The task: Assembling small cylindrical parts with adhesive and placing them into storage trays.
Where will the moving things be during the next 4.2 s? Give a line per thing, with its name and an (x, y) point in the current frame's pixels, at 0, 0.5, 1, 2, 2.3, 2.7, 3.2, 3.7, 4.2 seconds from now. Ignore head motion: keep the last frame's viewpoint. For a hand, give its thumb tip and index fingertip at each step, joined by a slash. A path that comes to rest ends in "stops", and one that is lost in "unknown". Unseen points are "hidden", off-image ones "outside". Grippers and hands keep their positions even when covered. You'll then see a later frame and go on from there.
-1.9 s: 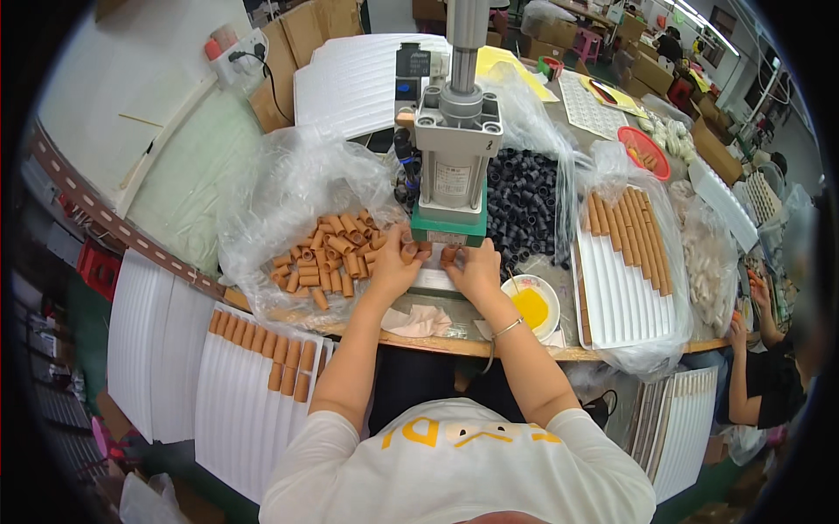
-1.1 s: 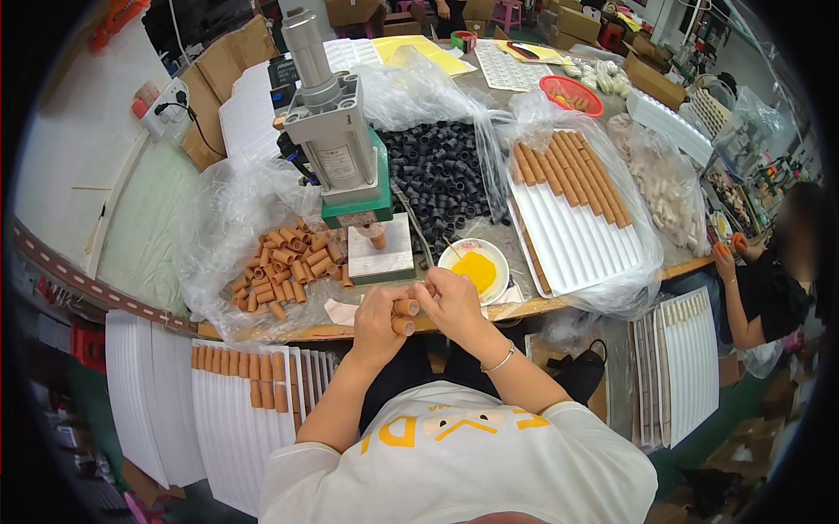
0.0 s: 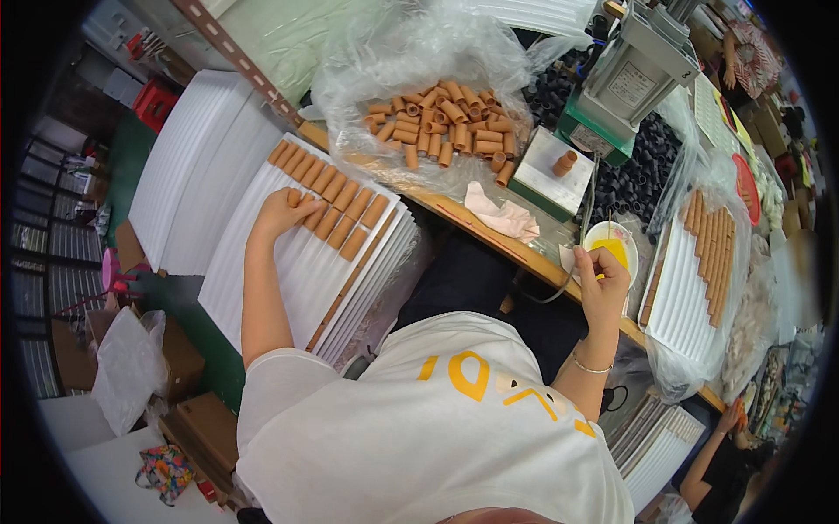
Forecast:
black plastic ring: hidden hidden (642, 221) (644, 277) (640, 273) (646, 296) (644, 298) (630, 276) (636, 282)
left hand: (322, 207)/(299, 210) (258, 194)/(260, 186) (449, 123)/(452, 104) (483, 108)/(492, 88) (487, 162)/(485, 147) (560, 162)/(578, 93) (492, 142)/(488, 114) (475, 176)/(478, 159) (469, 175)/(471, 160)
right hand: (577, 250)/(582, 268) (650, 230)/(651, 232) (645, 221)/(647, 221) (643, 286)/(648, 284) (639, 282)/(644, 281) (645, 298)/(649, 298) (643, 308)/(649, 306) (629, 286)/(634, 284) (633, 293)/(638, 291)

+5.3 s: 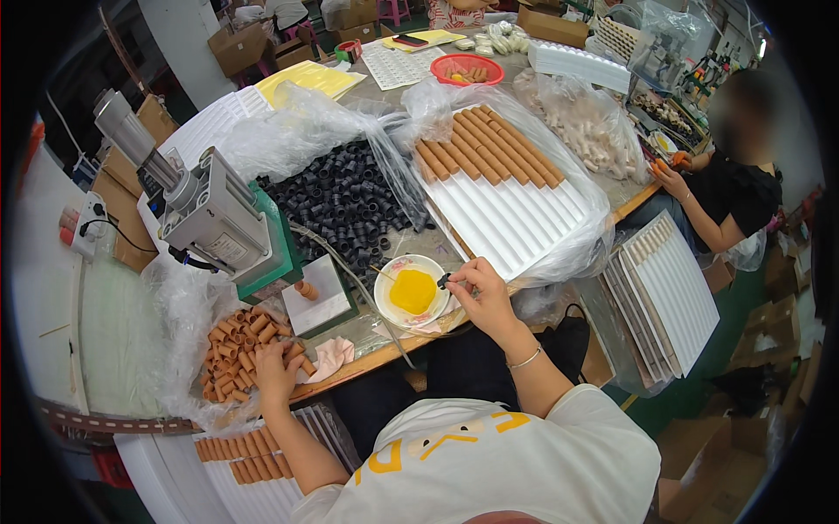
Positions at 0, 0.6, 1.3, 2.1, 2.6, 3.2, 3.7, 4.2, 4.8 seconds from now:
brown tube assembly: (305, 290) (305, 290) (305, 290) (305, 290) (305, 290) (276, 305) (324, 354) (350, 350) (268, 367)
brown tube: hidden (288, 349) (368, 308) (354, 312) (349, 328) (317, 285) (304, 285) stops
black plastic ring: (444, 280) (415, 292) (388, 301) (369, 313) hidden hidden hidden hidden hidden
short brown cap: hidden hidden (539, 182) (552, 176) (357, 328) hidden hidden hidden hidden
left hand: (298, 360)/(289, 350) (301, 351)/(289, 334) (364, 315)/(372, 301) (347, 320)/(349, 305) (359, 331)/(339, 322) (294, 306)/(281, 294) (342, 360)/(325, 332) (370, 345)/(348, 327) (285, 360)/(273, 367)
right hand: (451, 287)/(454, 281) (423, 300)/(422, 294) (399, 310)/(396, 301) (552, 183)/(563, 180) (387, 334)/(378, 312) (323, 289)/(321, 276) (346, 353)/(336, 329) (365, 337)/(374, 325) (394, 232)/(393, 222)

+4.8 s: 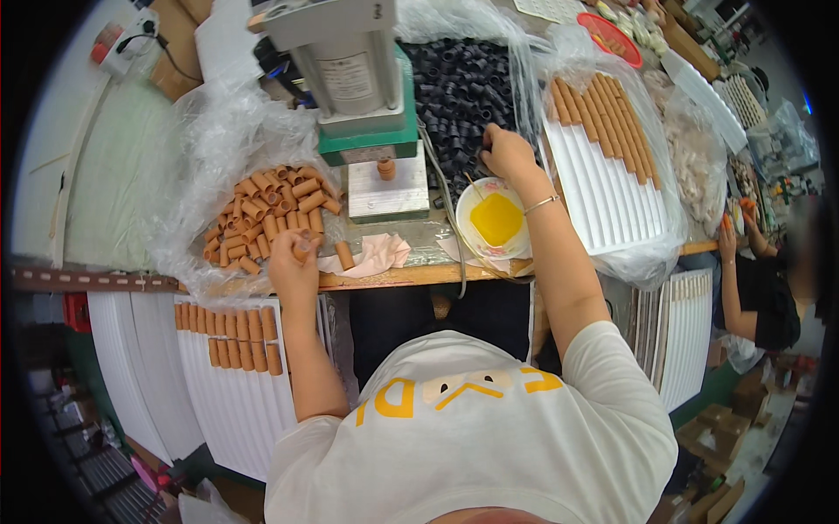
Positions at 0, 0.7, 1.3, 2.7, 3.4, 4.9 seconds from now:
brown tube assembly: (300, 249) (415, 246) (440, 230) (363, 246) (332, 180) (313, 253)
brown tube: (387, 168) (387, 168) (387, 168) (387, 168) (350, 172) (311, 241)
black plastic ring: (486, 147) (491, 228) (473, 220) (432, 230) hidden hidden
brown tube: (309, 237) (449, 236) (461, 223) (407, 232) (389, 171) (385, 169)
left hand: (317, 243)/(301, 248) (433, 237)/(418, 242) (450, 225)/(435, 227) (401, 237)/(375, 244) (364, 176)/(346, 168) (326, 250)/(312, 242)
right hand: (487, 151)/(489, 142) (496, 235)/(498, 230) (531, 220)/(542, 212) (442, 248)/(437, 218) (386, 181)/(392, 168) (530, 169)/(536, 161)

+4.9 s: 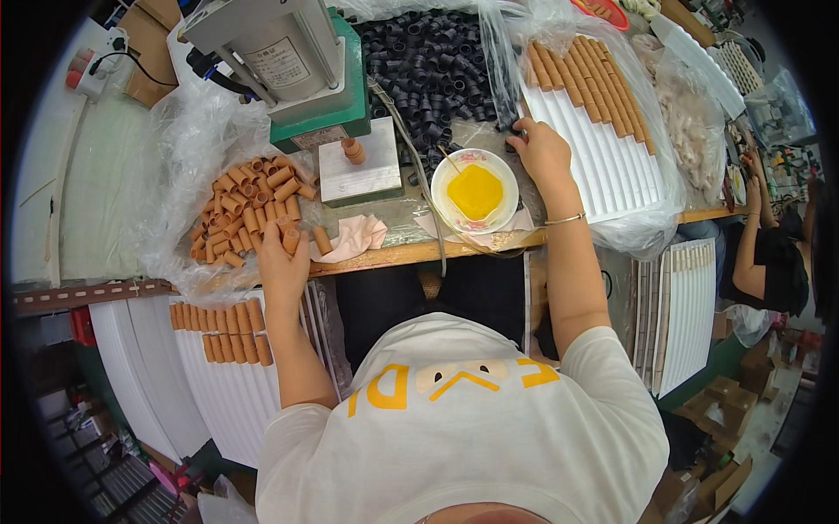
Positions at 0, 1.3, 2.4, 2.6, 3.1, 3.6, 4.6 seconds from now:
brown tube assembly: (290, 241) (427, 230) (382, 254) (342, 234) (314, 176) (350, 250) (199, 346)
brown tube: (287, 229) (452, 215) (390, 244) (343, 216) (313, 162) (342, 245) (195, 340)
brown tube: (353, 151) (353, 151) (353, 151) (353, 151) (328, 153) (347, 233) (186, 339)
black plastic ring: (516, 132) (466, 203) hidden hidden hidden hidden hidden
brown tube: hidden (458, 213) (408, 230) (403, 207) (363, 144) (353, 150) (353, 150)
left hand: (306, 237)/(291, 230) (453, 221)/(447, 203) (391, 247)/(390, 225) (379, 222)/(358, 201) (339, 165)/(318, 153) (373, 242)/(352, 224) (199, 322)/(198, 330)
right hand: (512, 138)/(519, 129) (590, 158)/(602, 149) (435, 235)/(414, 209) (422, 220)/(411, 201) (366, 164)/(372, 131) (377, 220)/(375, 206) (480, 97)/(470, 77)

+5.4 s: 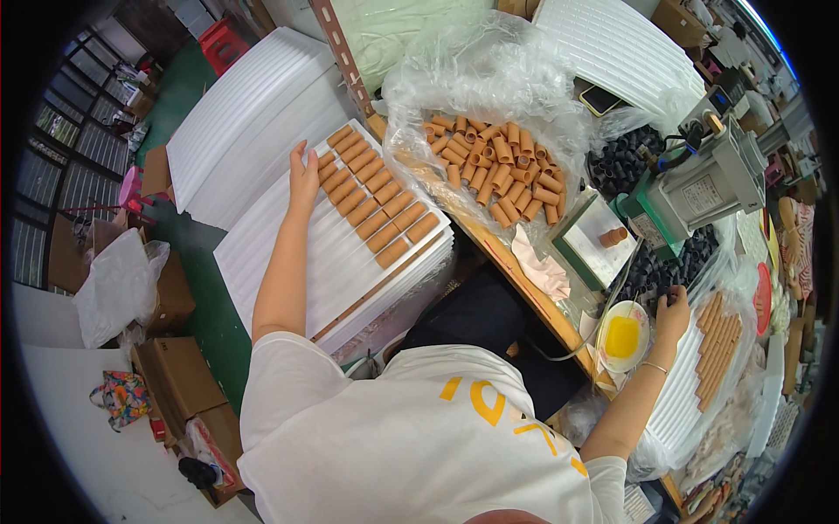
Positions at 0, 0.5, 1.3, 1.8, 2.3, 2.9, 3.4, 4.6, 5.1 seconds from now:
brown tube: (612, 237) (612, 237) (612, 237) (612, 237) (612, 237) (612, 237) (612, 237) (577, 240) (601, 304)
black plastic ring: (673, 296) (679, 303) (622, 343) (638, 344) (650, 347) (626, 315) (616, 295) hidden hidden
brown tube: hidden hidden (533, 224) (633, 327) (655, 340) (636, 308) (619, 282) (615, 238) (615, 238)
short brown cap: hidden hidden hidden hidden hidden (698, 364) (617, 309) hidden hidden
left hand: (317, 149)/(308, 142) (451, 155)/(452, 156) (514, 231)/(531, 215) (605, 328)/(622, 316) (640, 330)/(643, 332) (617, 304)/(620, 287) (604, 284)/(605, 264) (567, 234)/(573, 225) (591, 313)/(602, 287)
right hand: (666, 297)/(673, 291) (684, 310)/(686, 298) (620, 355)/(623, 352) (633, 357)/(641, 356) (648, 360)/(657, 359) (690, 365)/(697, 375) (602, 320)/(633, 295) (597, 262)/(631, 249) (603, 304)/(607, 306)

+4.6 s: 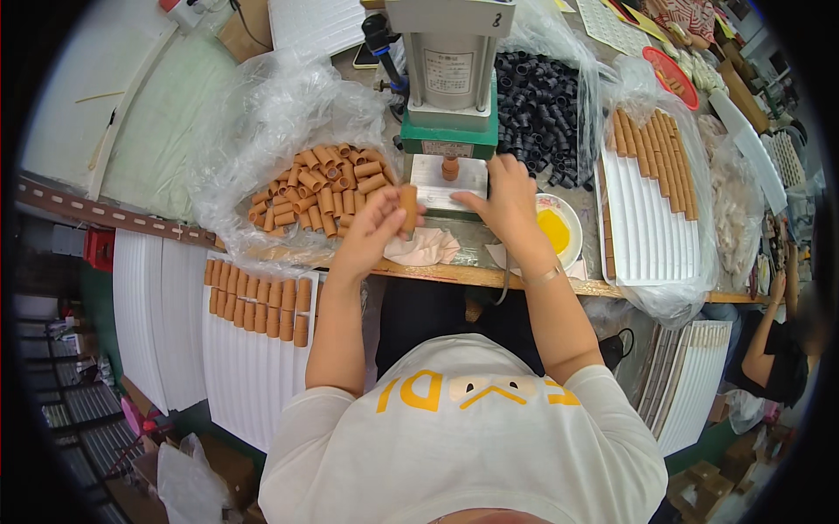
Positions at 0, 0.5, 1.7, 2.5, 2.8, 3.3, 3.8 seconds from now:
brown tube: (408, 208) (476, 240) (436, 246) (476, 227) (454, 219) (436, 237) (419, 171)
brown tube: (450, 168) (450, 168) (450, 168) (450, 168) (450, 168) (450, 168) (432, 167)
black plastic ring: hidden hidden (538, 240) (513, 213) (499, 207) hidden hidden
brown tube: hidden hidden (465, 235) (494, 218) (478, 209) (461, 231) (457, 171)
short brown cap: hidden hidden hidden (639, 170) (654, 174) (489, 234) hidden
left hand: (402, 207)/(405, 192) (487, 247)/(473, 220) (461, 254)/(465, 229) (498, 234)/(501, 210) (477, 221)/(475, 202) (453, 240)/(459, 224) (438, 177)/(422, 164)
right hand: (460, 197)/(482, 158) (488, 233)/(496, 229) (540, 247)/(545, 242) (632, 166)/(645, 169) (641, 170)/(652, 172) (489, 248)/(484, 207) (451, 179)/(464, 168)

